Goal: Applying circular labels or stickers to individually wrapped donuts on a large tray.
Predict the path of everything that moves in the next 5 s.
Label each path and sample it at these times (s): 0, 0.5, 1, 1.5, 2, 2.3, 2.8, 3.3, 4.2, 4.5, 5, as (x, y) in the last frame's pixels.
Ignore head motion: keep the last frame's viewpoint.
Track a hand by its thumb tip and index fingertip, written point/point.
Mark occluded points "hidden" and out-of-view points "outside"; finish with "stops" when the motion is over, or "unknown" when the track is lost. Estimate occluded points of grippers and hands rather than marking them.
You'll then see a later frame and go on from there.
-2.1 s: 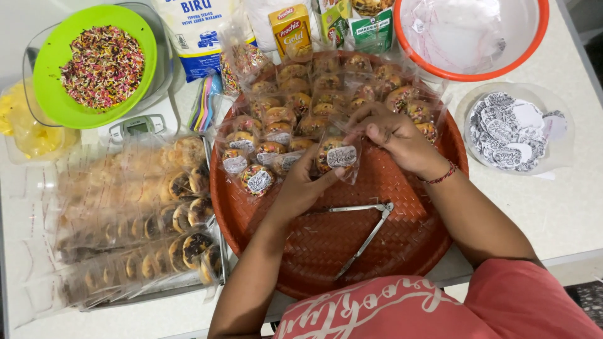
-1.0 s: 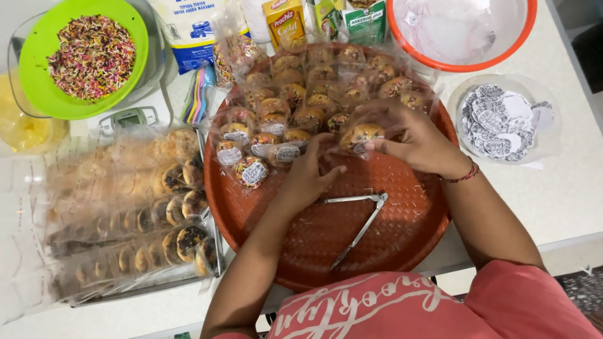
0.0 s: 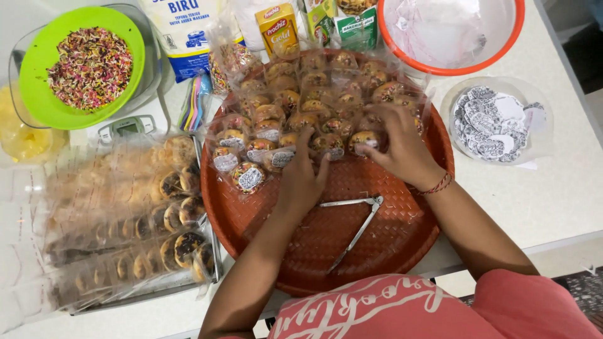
left hand: (326, 158)/(310, 131) (348, 171)/(335, 179) (342, 165)/(329, 176) (338, 164)/(329, 172) (333, 160)/(324, 167) (334, 161)/(326, 168) (341, 181)/(336, 191) (351, 184)/(344, 196) (323, 169)/(327, 183) (298, 112)/(297, 101) (325, 142)/(280, 86)
right hand: (356, 148)/(368, 110) (359, 147)/(368, 123) (357, 144)/(363, 124) (360, 144)/(366, 125) (354, 157)/(358, 141) (351, 161)/(353, 148) (355, 139)/(361, 124) (363, 141)/(374, 123) (355, 139)/(347, 131) (306, 116)/(310, 104) (313, 118)/(311, 119)

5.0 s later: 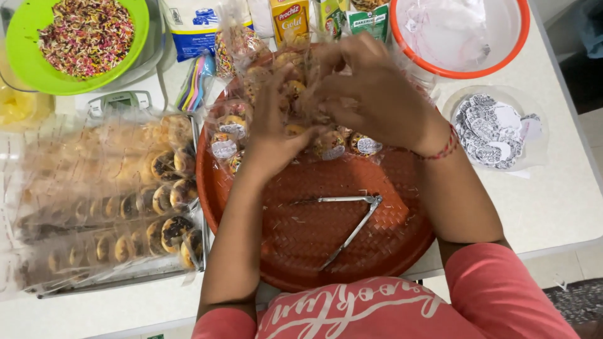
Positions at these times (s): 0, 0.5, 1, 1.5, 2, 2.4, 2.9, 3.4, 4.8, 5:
wrapped sprinkle donut: (311, 105) (304, 101) (302, 105) (301, 108) (299, 107) (300, 107) (306, 111) (314, 119) (311, 112) (311, 112)
round black-and-white label: hidden hidden hidden hidden hidden (500, 127) (512, 106) (329, 77) (316, 114) (317, 115)
left hand: (330, 131)/(290, 68) (324, 117)/(296, 83) (322, 116)/(295, 83) (322, 115)/(299, 96) (317, 112)/(296, 90) (316, 114)/(297, 92) (322, 124)/(304, 97) (326, 142)/(316, 99) (330, 126)/(310, 87) (328, 125)/(309, 88)
right hand: (323, 103)/(321, 104) (482, 112)/(490, 96) (479, 131)/(480, 121) (474, 139)/(482, 129) (493, 133)/(494, 142) (506, 133)/(509, 138) (520, 102)/(527, 98) (340, 77)/(335, 60) (341, 87)/(320, 78) (328, 105)/(323, 87)

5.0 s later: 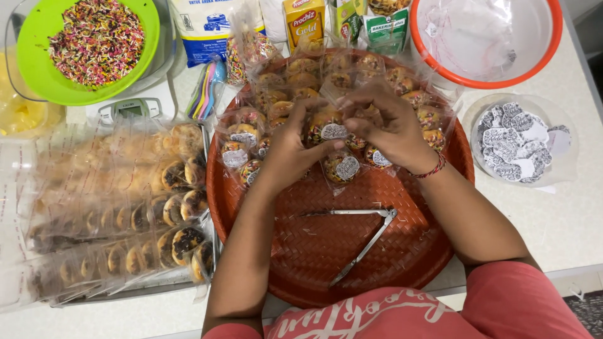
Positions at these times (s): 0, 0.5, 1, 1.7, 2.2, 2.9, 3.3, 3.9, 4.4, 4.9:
wrapped sprinkle donut: (340, 167) (340, 167) (340, 167) (340, 167) (340, 167) (345, 178) (339, 156) stops
wrapped sprinkle donut: (326, 126) (334, 121) (343, 97) (330, 114) (322, 124) stops
wrapped sprinkle donut: hidden hidden hidden (299, 183) (300, 175) (309, 186) (311, 161) (306, 158) stops
round black-and-white label: (334, 132) (339, 131) hidden hidden (322, 130) stops
left hand: (346, 143)/(326, 103) (341, 142)/(319, 90) (319, 138)/(319, 118) (311, 148)/(311, 135) (305, 188)/(286, 157) (301, 205)/(294, 162) (295, 172)/(289, 150) (295, 169)/(284, 152) (322, 178)/(301, 145) (329, 182)/(314, 152)
right hand: (345, 122)/(341, 103) (325, 139)/(335, 72) (335, 114)/(353, 72) (320, 131)/(322, 114) (357, 163)/(350, 152) (353, 194)/(347, 166) (343, 164)/(348, 149) (344, 164)/(355, 152) (507, 122)/(512, 117) (524, 159)/(518, 156)

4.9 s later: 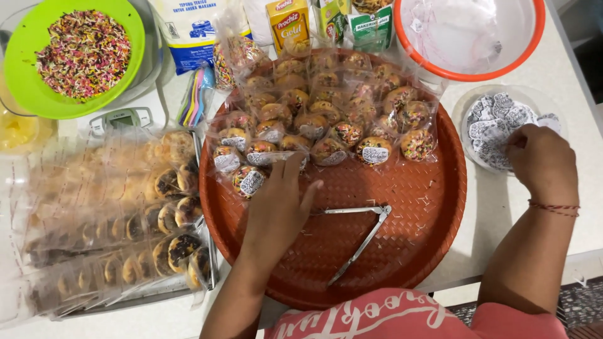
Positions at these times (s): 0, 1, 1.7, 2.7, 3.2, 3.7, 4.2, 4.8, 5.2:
wrapped sprinkle donut: (347, 134) (347, 134) (347, 134) (347, 134) (347, 134) (344, 123) (328, 150) stops
round black-and-white label: hidden (339, 138) (392, 91) (383, 86) (356, 93) (351, 96) (352, 90) (339, 129) (342, 128)
left hand: (319, 183)/(304, 155) (342, 146)/(339, 152) (341, 146)/(344, 151) (318, 138)/(321, 116) (321, 138)/(326, 121) (347, 155)/(303, 107) (345, 166)/(328, 120) (347, 163)/(326, 116) (347, 161)/(326, 113)
right hand: (515, 150)/(509, 148) (344, 130)/(349, 111) (411, 92)/(405, 91) (385, 93)/(378, 82) (353, 119)/(356, 104) (375, 106)/(359, 107) (361, 96)/(354, 92) (342, 127)/(350, 110) (338, 124)/(343, 117)

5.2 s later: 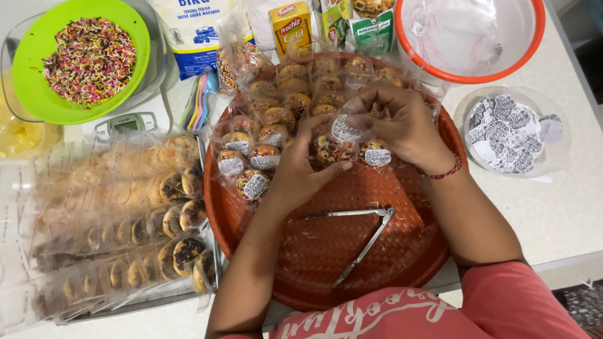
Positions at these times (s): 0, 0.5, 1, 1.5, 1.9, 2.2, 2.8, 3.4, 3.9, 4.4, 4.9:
wrapped sprinkle donut: (333, 149) (335, 145) (331, 143) (329, 141) (342, 142) (363, 111) (345, 129) (350, 134) stops
round black-and-white label: (347, 128) (341, 132) (339, 144) (338, 143) (353, 146) (349, 141) (345, 133) (353, 138) stops
left hand: (352, 161)/(331, 113) (353, 159)/(331, 111) (349, 155)/(324, 112) (342, 149)/(320, 110) (358, 159)/(325, 109) (348, 143)/(334, 122) (366, 185)/(369, 153) (363, 179)/(367, 145) (364, 173)/(362, 162) (267, 121)/(260, 103) (252, 96)/(267, 91)
right hand: (343, 124)/(348, 117) (354, 109)/(341, 114) (381, 94)/(347, 119) (375, 129)/(353, 116) (349, 150)/(343, 109) (376, 113)/(377, 80) (354, 134)/(351, 115) (359, 120)/(363, 108) (394, 83)/(390, 82) (489, 144)/(501, 122) (505, 130)/(506, 133)

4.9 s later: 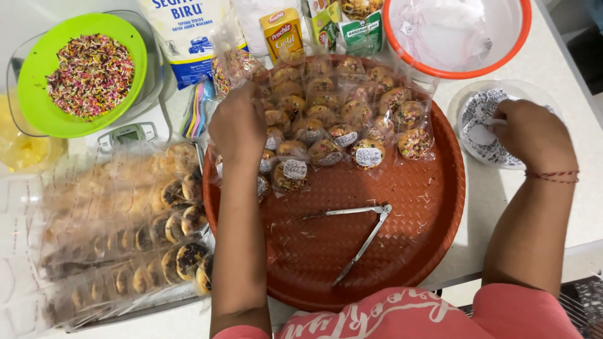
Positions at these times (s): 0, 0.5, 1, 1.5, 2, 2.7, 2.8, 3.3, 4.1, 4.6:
wrapped sprinkle donut: (275, 120) (262, 85) (316, 132) (308, 132) (330, 176) (322, 171) (323, 171) (323, 169) (326, 166) (324, 162)
round black-and-white label: hidden (494, 105) (330, 152) (376, 119) (369, 122) (354, 142) (363, 145) (359, 145) (340, 154) (341, 155)
left hand: (244, 104)/(259, 98) (235, 85)/(234, 87) (305, 133)/(272, 113) (298, 135)/(296, 125) (331, 177)/(339, 156) (325, 179)/(328, 157) (326, 179)/(329, 157) (321, 177)/(324, 156) (330, 176)/(332, 155) (327, 168)/(327, 146)
right hand: (496, 125)/(498, 127) (488, 105)/(494, 104) (330, 150)/(329, 147) (370, 120)/(380, 129) (382, 121)/(371, 126) (359, 139)/(353, 120) (362, 129)/(351, 120) (358, 146)/(355, 133) (351, 156)/(343, 144) (376, 124)/(365, 142)

